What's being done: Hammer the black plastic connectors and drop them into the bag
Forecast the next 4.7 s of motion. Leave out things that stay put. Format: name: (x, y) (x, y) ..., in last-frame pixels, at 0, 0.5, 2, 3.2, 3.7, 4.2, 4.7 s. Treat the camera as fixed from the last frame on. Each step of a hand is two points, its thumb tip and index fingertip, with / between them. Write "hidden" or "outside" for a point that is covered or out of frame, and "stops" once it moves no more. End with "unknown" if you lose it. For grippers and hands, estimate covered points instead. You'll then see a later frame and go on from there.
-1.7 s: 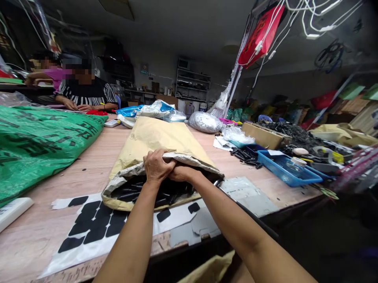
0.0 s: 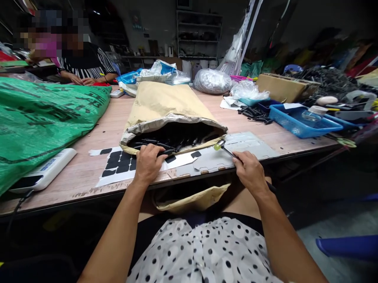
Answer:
yellow-headed mallet with black handle: (234, 156) (216, 164) (216, 161) (227, 154) stops
black plastic connector: (166, 152) (188, 163) (185, 164) hidden hidden hidden hidden
left hand: (164, 153)/(164, 151) (190, 166)/(188, 161) (185, 168)/(185, 164) (193, 203)/(191, 212) (224, 205)/(228, 194) (194, 167)/(196, 164) (161, 148)/(161, 144)
right hand: (235, 158)/(230, 152) (219, 167)/(216, 155) (221, 164)/(214, 153) (229, 155)/(224, 149) stops

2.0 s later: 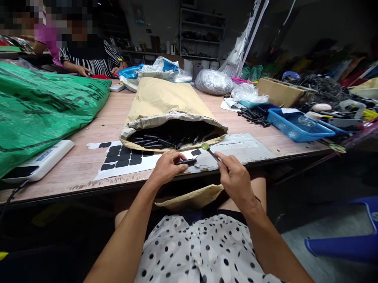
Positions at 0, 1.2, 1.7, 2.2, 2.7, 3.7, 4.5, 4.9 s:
yellow-headed mallet with black handle: (217, 160) (227, 155) (227, 155) (227, 154) (227, 154) (209, 165) (210, 165) (228, 158)
small tan bag with rolled rim: (190, 197) (185, 202) (186, 201) (193, 202) stops
black plastic connector: hidden hidden hidden hidden (164, 142) (189, 161) stops
left hand: (186, 166)/(186, 162) (191, 201)/(189, 210) (223, 204)/(226, 193) (195, 165)/(197, 163) (163, 145)/(163, 141) (189, 163)/(188, 161) stops
right hand: (221, 163)/(215, 153) (229, 156)/(224, 149) (229, 156)/(224, 149) (229, 156)/(224, 149) (229, 156)/(224, 149) (213, 169)/(205, 157) (214, 169)/(206, 157) (232, 160)/(225, 154)

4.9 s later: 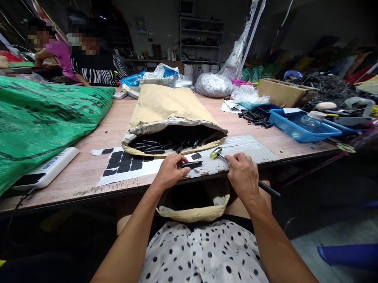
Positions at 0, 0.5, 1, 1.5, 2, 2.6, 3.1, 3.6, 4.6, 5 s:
yellow-headed mallet with black handle: (227, 161) (228, 162) (228, 161) (231, 162) (230, 163) (216, 167) (202, 172) (218, 165) (238, 170) (238, 170)
black plastic connector: hidden hidden hidden (155, 149) (156, 152) (189, 165) (187, 165) (188, 165) (193, 169) (192, 170)
left hand: (188, 168)/(187, 164) (194, 173)/(193, 169) (195, 208)/(197, 204) (155, 152)/(155, 148) (156, 153)/(155, 151) (191, 169)/(190, 164) (191, 168)/(191, 166) (191, 168)/(190, 165) (190, 169)/(193, 167) (190, 170)/(193, 169)
right hand: (232, 162)/(225, 157) (231, 161)/(223, 157) (231, 161)/(224, 156) (230, 164)/(225, 158) (232, 164)/(229, 161) (220, 171)/(212, 160) (212, 178)/(199, 164) (222, 170)/(215, 157) (197, 172)/(197, 169) (197, 173)/(196, 172)

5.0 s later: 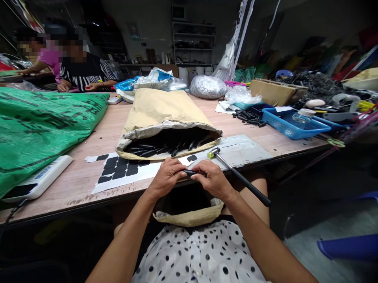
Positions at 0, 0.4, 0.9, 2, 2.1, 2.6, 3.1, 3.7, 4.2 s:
black plastic connector: (189, 172) (191, 172) (192, 173) (191, 175) (191, 176) (187, 177) (190, 189) hidden hidden
left hand: (187, 173)/(190, 171) (188, 173)/(191, 171) (189, 174)/(191, 172) (191, 177)/(191, 175) (191, 177)/(191, 175) (191, 179)/(191, 177) (190, 191)/(194, 191) (189, 179)/(191, 175) (171, 157)/(169, 158)
right hand: (193, 176)/(193, 174) (195, 177)/(194, 170) (192, 175)/(195, 177) (200, 181)/(199, 172) (198, 181)/(202, 184) (193, 177)/(194, 188) (194, 188)/(200, 200) (230, 164)/(232, 158) (232, 168)/(229, 160)

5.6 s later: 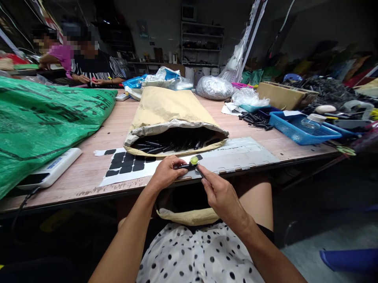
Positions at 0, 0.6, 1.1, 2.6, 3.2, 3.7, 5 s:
yellow-headed mallet with black handle: (202, 174) (227, 163) (228, 163) (230, 164) (230, 164) (203, 171) (229, 164)
black plastic connector: hidden hidden hidden (154, 146) (187, 164) stops
left hand: (186, 170)/(187, 165) (186, 167)/(187, 166) (186, 163)/(185, 171) (156, 145)/(155, 145) (189, 168)/(189, 164) stops
right hand: (206, 180)/(198, 165) (231, 166)/(226, 158) (229, 166)/(226, 158) (230, 166)/(225, 158) (230, 165)/(226, 158) (209, 175)/(199, 164) (231, 168)/(225, 160)

